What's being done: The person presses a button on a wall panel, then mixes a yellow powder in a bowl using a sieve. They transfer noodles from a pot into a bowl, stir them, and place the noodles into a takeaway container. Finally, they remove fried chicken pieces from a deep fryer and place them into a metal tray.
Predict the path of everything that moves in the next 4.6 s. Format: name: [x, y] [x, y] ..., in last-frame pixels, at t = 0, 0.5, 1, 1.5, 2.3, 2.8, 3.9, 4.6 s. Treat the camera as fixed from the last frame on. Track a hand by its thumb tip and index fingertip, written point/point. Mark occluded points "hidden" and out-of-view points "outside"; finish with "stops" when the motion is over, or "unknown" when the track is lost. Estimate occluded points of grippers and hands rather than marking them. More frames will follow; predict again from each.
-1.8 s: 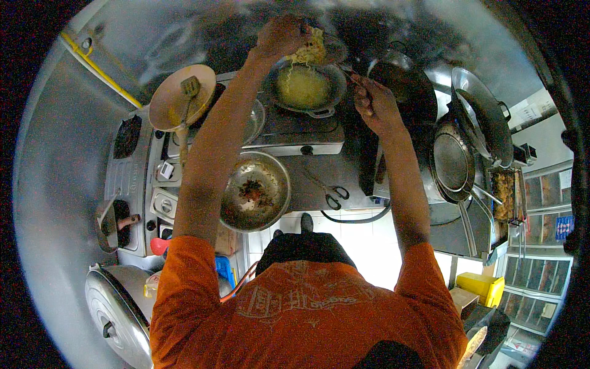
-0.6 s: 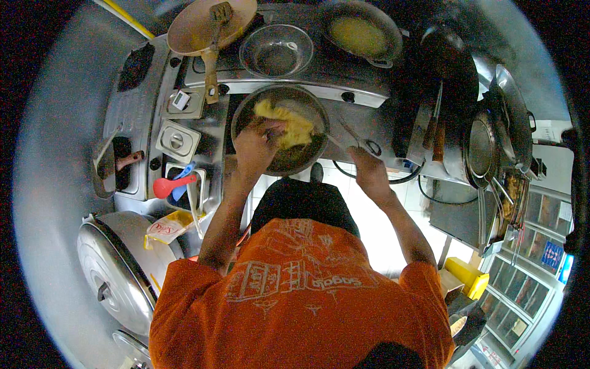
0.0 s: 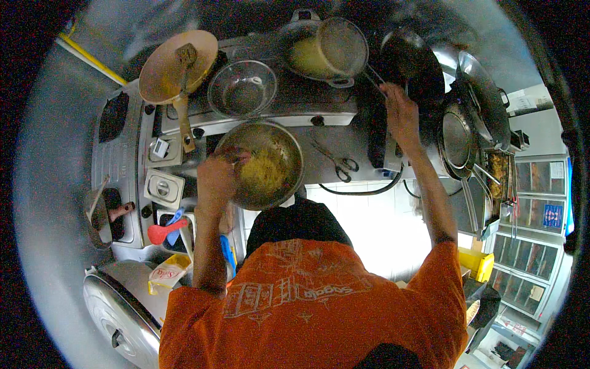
steel mixing bowl: [259, 164] [259, 164] [259, 164] [259, 164] [258, 166] [259, 169] [266, 169] [263, 237]
wire mesh strainer: [342, 47] [322, 50] [306, 54] [294, 95] [329, 62] [329, 62] [329, 62] hidden
metal fork: [235, 159] [238, 124] [231, 132] [194, 175] [237, 164] hidden hidden [266, 253]
yellow noodles: [264, 173] [264, 173] [264, 173] [264, 173] [264, 173] [264, 173] [257, 186] [261, 262]
left hand: [242, 161]/[240, 157] [245, 124]/[245, 120] [235, 134]/[238, 127] [208, 172]/[207, 166] [227, 185]/[229, 175] [233, 200]/[232, 188] [231, 217]/[231, 223] [267, 299]/[267, 301]
right hand: [386, 97]/[380, 86] [360, 67]/[355, 63] [354, 66]/[349, 68] [356, 140]/[350, 133] [356, 107]/[345, 106] [310, 129]/[316, 126] [275, 183]/[276, 178] [276, 255]/[276, 253]

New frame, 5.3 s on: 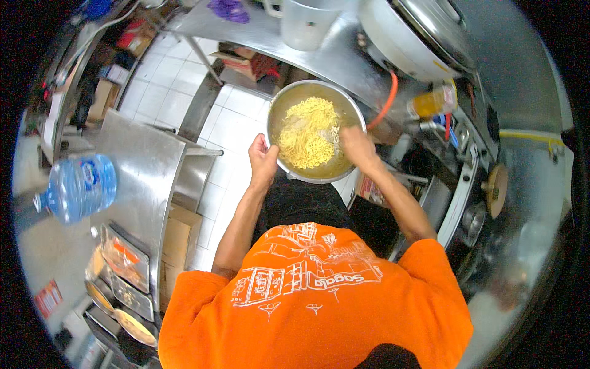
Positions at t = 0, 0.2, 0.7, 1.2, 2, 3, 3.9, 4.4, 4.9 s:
steel mixing bowl: [315, 131] [264, 122] [189, 68] [113, 64] [79, 38] [73, 39] stops
metal fork: [334, 136] [294, 125] [181, 75] [119, 57] hidden hidden hidden hidden hidden
yellow noodles: [309, 133] [265, 129] [195, 76] [118, 73] [83, 43] [77, 42] stops
left hand: [276, 144]/[273, 144] [234, 148]/[231, 148] [173, 103]/[172, 99] [108, 89]/[107, 91] [75, 53]/[74, 55] [70, 48]/[69, 51] [72, 48]/[73, 48] [70, 49]/[70, 50] [67, 53]/[68, 54]
right hand: [342, 141]/[342, 141] [302, 140]/[302, 140] [215, 69]/[217, 70] [127, 56]/[128, 58] [91, 29]/[92, 29] [82, 32]/[83, 32] [84, 36]/[84, 37] [81, 39]/[82, 40] [78, 36]/[80, 36]

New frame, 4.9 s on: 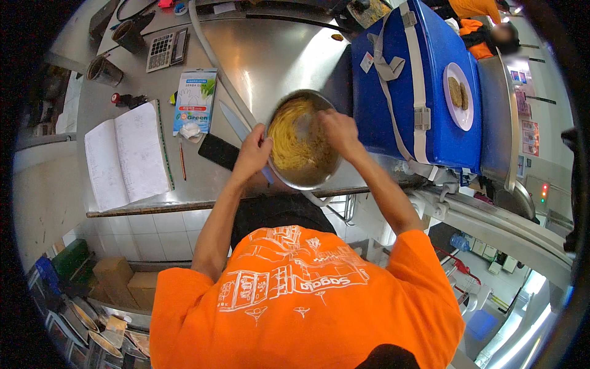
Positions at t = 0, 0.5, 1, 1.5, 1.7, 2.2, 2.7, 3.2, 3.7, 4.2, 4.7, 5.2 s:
steel mixing bowl: [305, 139] [308, 139] [302, 136] [293, 148] [303, 139] [299, 139] [302, 139] [295, 137] [297, 141] [301, 141] [300, 148] [305, 141]
yellow noodles: [292, 134] [295, 140] [300, 137] [291, 147] [297, 132] [297, 131] [301, 128] [289, 117] [290, 136] [296, 141] [296, 147] [291, 144]
left hand: [271, 138]/[266, 137] [274, 142]/[268, 142] [272, 143]/[269, 141] [259, 142]/[253, 144] [270, 147]/[263, 148] [272, 151]/[261, 155] [276, 153]/[268, 157] [271, 153]/[264, 156] [266, 149]/[262, 151] [267, 146]/[261, 148] [268, 139]/[263, 138] [270, 138]/[263, 140]
right hand: [325, 136]/[326, 135] [324, 150]/[324, 151] [328, 147]/[329, 148] [326, 153]/[328, 153] [320, 151]/[322, 150] [324, 156]/[324, 155] [322, 147]/[321, 144] [309, 144]/[305, 143] [314, 145]/[314, 144] [317, 143]/[317, 143] [328, 145]/[327, 143] [328, 165]/[327, 162]

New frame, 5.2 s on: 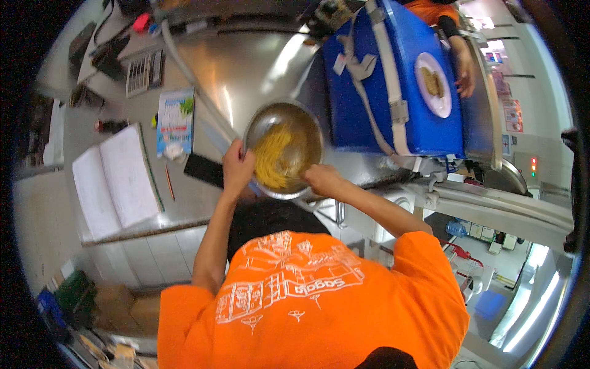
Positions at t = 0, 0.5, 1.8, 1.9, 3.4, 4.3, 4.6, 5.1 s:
steel mixing bowl: [284, 150] [282, 147] [286, 132] [288, 133] [274, 132] [291, 135] stops
metal fork: hidden hidden hidden hidden [316, 162] [329, 122] [349, 151] hidden
yellow noodles: [272, 155] [281, 144] [276, 125] [275, 121] [272, 132] [282, 131] stops
yellow paper takeaway box: hidden [279, 32] [279, 32] [279, 32] [279, 32] [279, 32] [281, 26] [265, 28]
left hand: [250, 152]/[244, 154] [249, 153]/[243, 155] [256, 128]/[247, 135] [258, 128]/[249, 135] [233, 132]/[235, 137] [255, 74]/[236, 67] [299, 50]/[289, 29] [259, 37]/[256, 31]
right hand: [311, 171]/[309, 168] [313, 154]/[313, 154] [300, 140]/[301, 139] [296, 141]/[297, 140] [329, 178]/[320, 173] [338, 144]/[337, 132] [348, 169]/[349, 164] [345, 164]/[352, 152]

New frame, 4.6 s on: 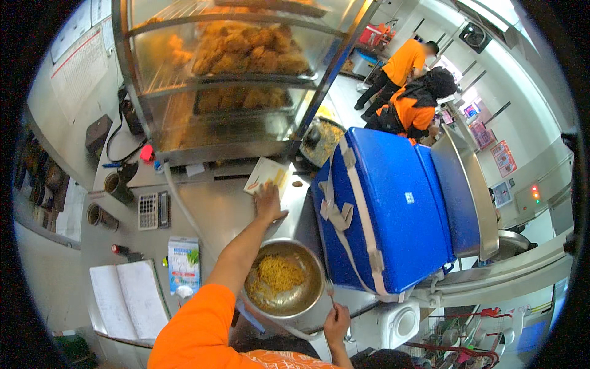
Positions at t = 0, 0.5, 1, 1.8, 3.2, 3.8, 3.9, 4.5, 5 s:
yellow paper takeaway box: [267, 177] [251, 191] [265, 283] [259, 315] outside outside outside [239, 325] [239, 318]
left hand: [283, 206]/[273, 186] [244, 213]/[241, 205] [242, 325]/[238, 308] [233, 331]/[209, 308] [208, 362]/[203, 359] outside outside [223, 354]/[202, 336] [229, 325]/[209, 312]
right hand: [332, 311]/[333, 306] [328, 309]/[332, 299] [277, 283]/[283, 263] [292, 336]/[293, 328] [245, 367]/[248, 359] outside outside/[241, 365] [261, 324]/[268, 315] [284, 315]/[280, 307]

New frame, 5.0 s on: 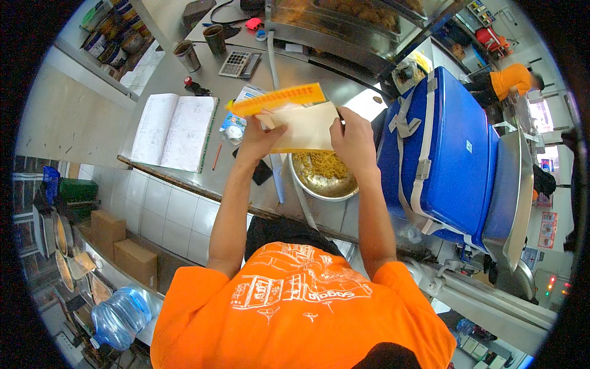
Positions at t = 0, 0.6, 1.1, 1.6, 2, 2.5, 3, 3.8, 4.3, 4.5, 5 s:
steel mixing bowl: [325, 164] [330, 158] [353, 143] [338, 109] [351, 96] [403, 43] [342, 104] [341, 112] [342, 110] [344, 111] [349, 112]
metal fork: hidden hidden hidden [348, 197] [348, 197] [348, 197] [348, 197] [348, 197] [345, 184] [372, 146] [334, 132]
yellow noodles: [326, 165] [326, 165] [354, 138] [327, 113] [327, 125] [365, 90] [322, 135] [336, 136] stops
yellow paper takeaway box: [290, 122] [280, 127] [239, 123] [307, 154] [324, 138] [362, 98] [320, 141] [332, 140] stops
left hand: [279, 120]/[268, 104] [249, 122]/[248, 118] [218, 124]/[216, 122] [287, 123]/[295, 123] [298, 105]/[306, 104] [335, 63]/[345, 74] [305, 115]/[307, 114] [309, 94]/[316, 80] [308, 103]/[315, 80] [313, 107]/[317, 83] [310, 111]/[318, 88]
right hand: [339, 119]/[337, 115] [350, 187]/[356, 187] [387, 176]/[389, 174] [392, 138]/[401, 149] [398, 142]/[411, 156] [466, 98]/[478, 117] [380, 121]/[384, 125] [366, 179]/[376, 175] [350, 203]/[355, 196] [370, 167]/[376, 155] [341, 153]/[343, 140]

